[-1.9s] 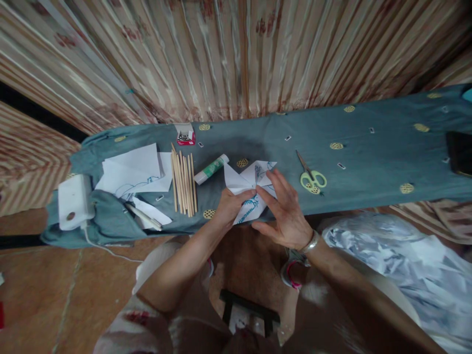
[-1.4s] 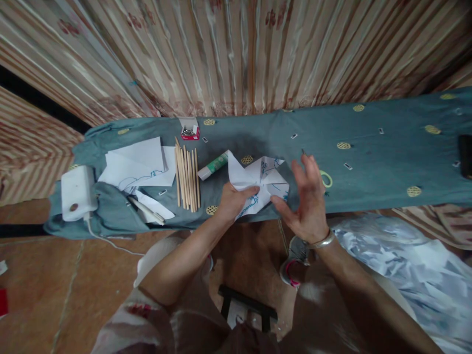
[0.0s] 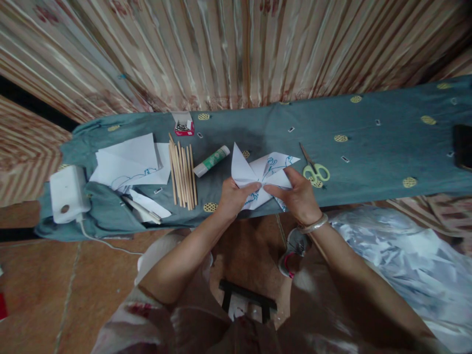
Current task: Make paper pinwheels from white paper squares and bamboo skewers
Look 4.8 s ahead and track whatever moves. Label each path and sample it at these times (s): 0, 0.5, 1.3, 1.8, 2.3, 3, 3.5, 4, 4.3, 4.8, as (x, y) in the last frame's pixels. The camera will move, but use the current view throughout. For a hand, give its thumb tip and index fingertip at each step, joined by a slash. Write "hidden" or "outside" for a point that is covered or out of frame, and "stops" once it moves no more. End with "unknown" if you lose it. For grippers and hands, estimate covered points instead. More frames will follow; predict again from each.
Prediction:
white paper pinwheel with blue drawings: (262, 182) (257, 176) (226, 157) (132, 132) (133, 133) (136, 132) (142, 133) (227, 155) (247, 162) (259, 163)
left hand: (263, 185)/(259, 181) (259, 180)/(255, 175) (227, 161)/(222, 158) (141, 137)/(134, 130) (140, 138)/(132, 131) (144, 138)/(136, 130) (151, 138)/(141, 130) (230, 158)/(224, 154) (248, 165)/(245, 163) (264, 171)/(260, 168)
right hand: (263, 186)/(270, 175) (261, 183)/(266, 169) (261, 148)/(261, 147) (186, 123)/(183, 128) (174, 116)/(178, 118) unknown

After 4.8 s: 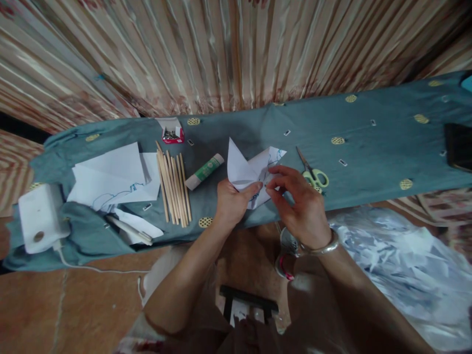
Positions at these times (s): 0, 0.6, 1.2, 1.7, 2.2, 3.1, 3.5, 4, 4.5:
right hand: (272, 189)/(267, 191) (266, 190)/(267, 189) (265, 191)/(266, 189) (265, 191)/(265, 189) (266, 190)/(267, 189) (266, 191)/(267, 190) (266, 189)/(267, 189) (265, 188)/(267, 188) (265, 189)/(272, 162)

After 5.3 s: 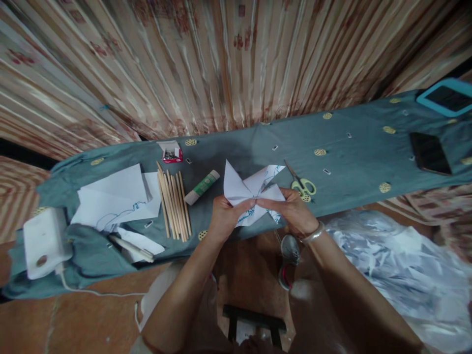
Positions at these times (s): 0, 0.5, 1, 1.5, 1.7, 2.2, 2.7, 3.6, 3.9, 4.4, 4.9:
white paper pinwheel with blue drawings: (252, 194) (253, 196) (252, 196) (252, 196) (252, 197) (250, 203) (245, 205) (248, 207) (250, 207) (250, 207) (240, 248)
small metal thumbtack: (255, 199) (255, 197) (254, 199) (254, 199) (253, 200) (252, 207) (247, 208) (251, 210) (253, 210) (251, 212) hidden
bamboo skewer: hidden hidden hidden hidden hidden hidden hidden hidden (184, 201) (173, 192) (223, 199)
left hand: (257, 202)/(251, 199) (256, 201)/(247, 201) (255, 202)/(246, 199) (253, 201)/(247, 196) (253, 202)/(247, 196) (254, 209)/(247, 204) (243, 207)/(238, 202) (182, 189)/(183, 184) (183, 187)/(182, 180) (173, 183)/(170, 175) (224, 204)/(228, 201)
right hand: (257, 202)/(258, 197) (258, 200)/(257, 196) (256, 202)/(256, 199) (254, 200)/(258, 201) (254, 202)/(261, 203) (254, 210)/(254, 205) (249, 212)/(250, 206) (253, 213)/(254, 207) (254, 214)/(255, 207) (252, 215)/(256, 212) (249, 250)/(246, 250)

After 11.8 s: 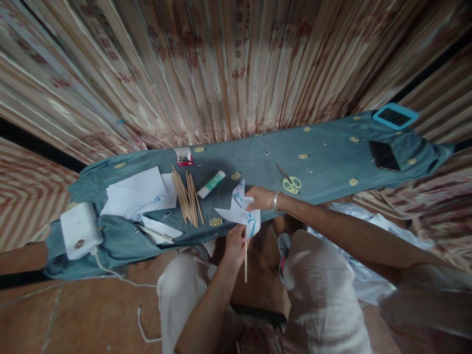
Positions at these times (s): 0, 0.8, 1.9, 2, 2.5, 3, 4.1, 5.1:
white paper pinwheel with blue drawings: (243, 209) (243, 211) (244, 210) (244, 209) (251, 200) (264, 185) (257, 177) (253, 180)
small metal thumbtack: hidden hidden hidden hidden hidden (266, 186) (258, 179) (254, 184)
bamboo skewer: (246, 252) (245, 251) (250, 250) (250, 249) (238, 240) hidden (221, 208) (221, 208)
left hand: (254, 221)/(248, 229) (252, 224)/(246, 229) (251, 222)/(251, 226) (250, 223)/(250, 225) (248, 215)/(249, 217) (244, 188)/(246, 185) (261, 188)/(246, 170) (254, 185)/(245, 179)
right hand: (248, 211)/(248, 210) (249, 211)/(247, 210) (248, 210)/(248, 209) (248, 211)/(249, 209) (255, 201)/(255, 199) (268, 185)/(266, 184) (261, 178)/(260, 179) (266, 178)/(269, 175)

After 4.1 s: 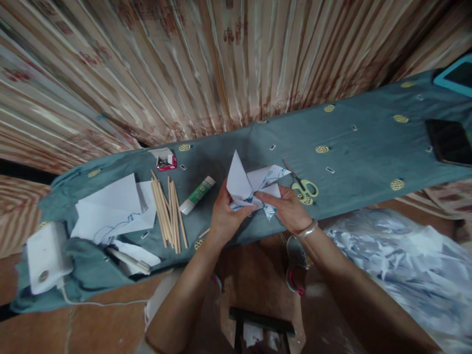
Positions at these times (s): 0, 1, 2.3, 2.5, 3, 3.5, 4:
white paper pinwheel with blue drawings: (252, 191) (247, 193) (247, 193) (247, 193) (238, 188) (231, 189) (235, 193)
small metal thumbtack: (254, 194) (248, 198) (251, 202) (251, 203) (273, 196) (270, 210) (267, 221)
left hand: (258, 206)/(239, 179) (248, 201)/(238, 190) (250, 203)/(241, 192) (249, 204)/(242, 193) (241, 196)/(232, 188) (235, 193)/(225, 184) (236, 197)/(228, 188)
right hand: (256, 194)/(257, 192) (265, 194)/(270, 186) (255, 203)/(256, 201) (254, 204)/(256, 204) (271, 198)/(274, 199) (269, 210)/(273, 210) (267, 225)/(270, 225)

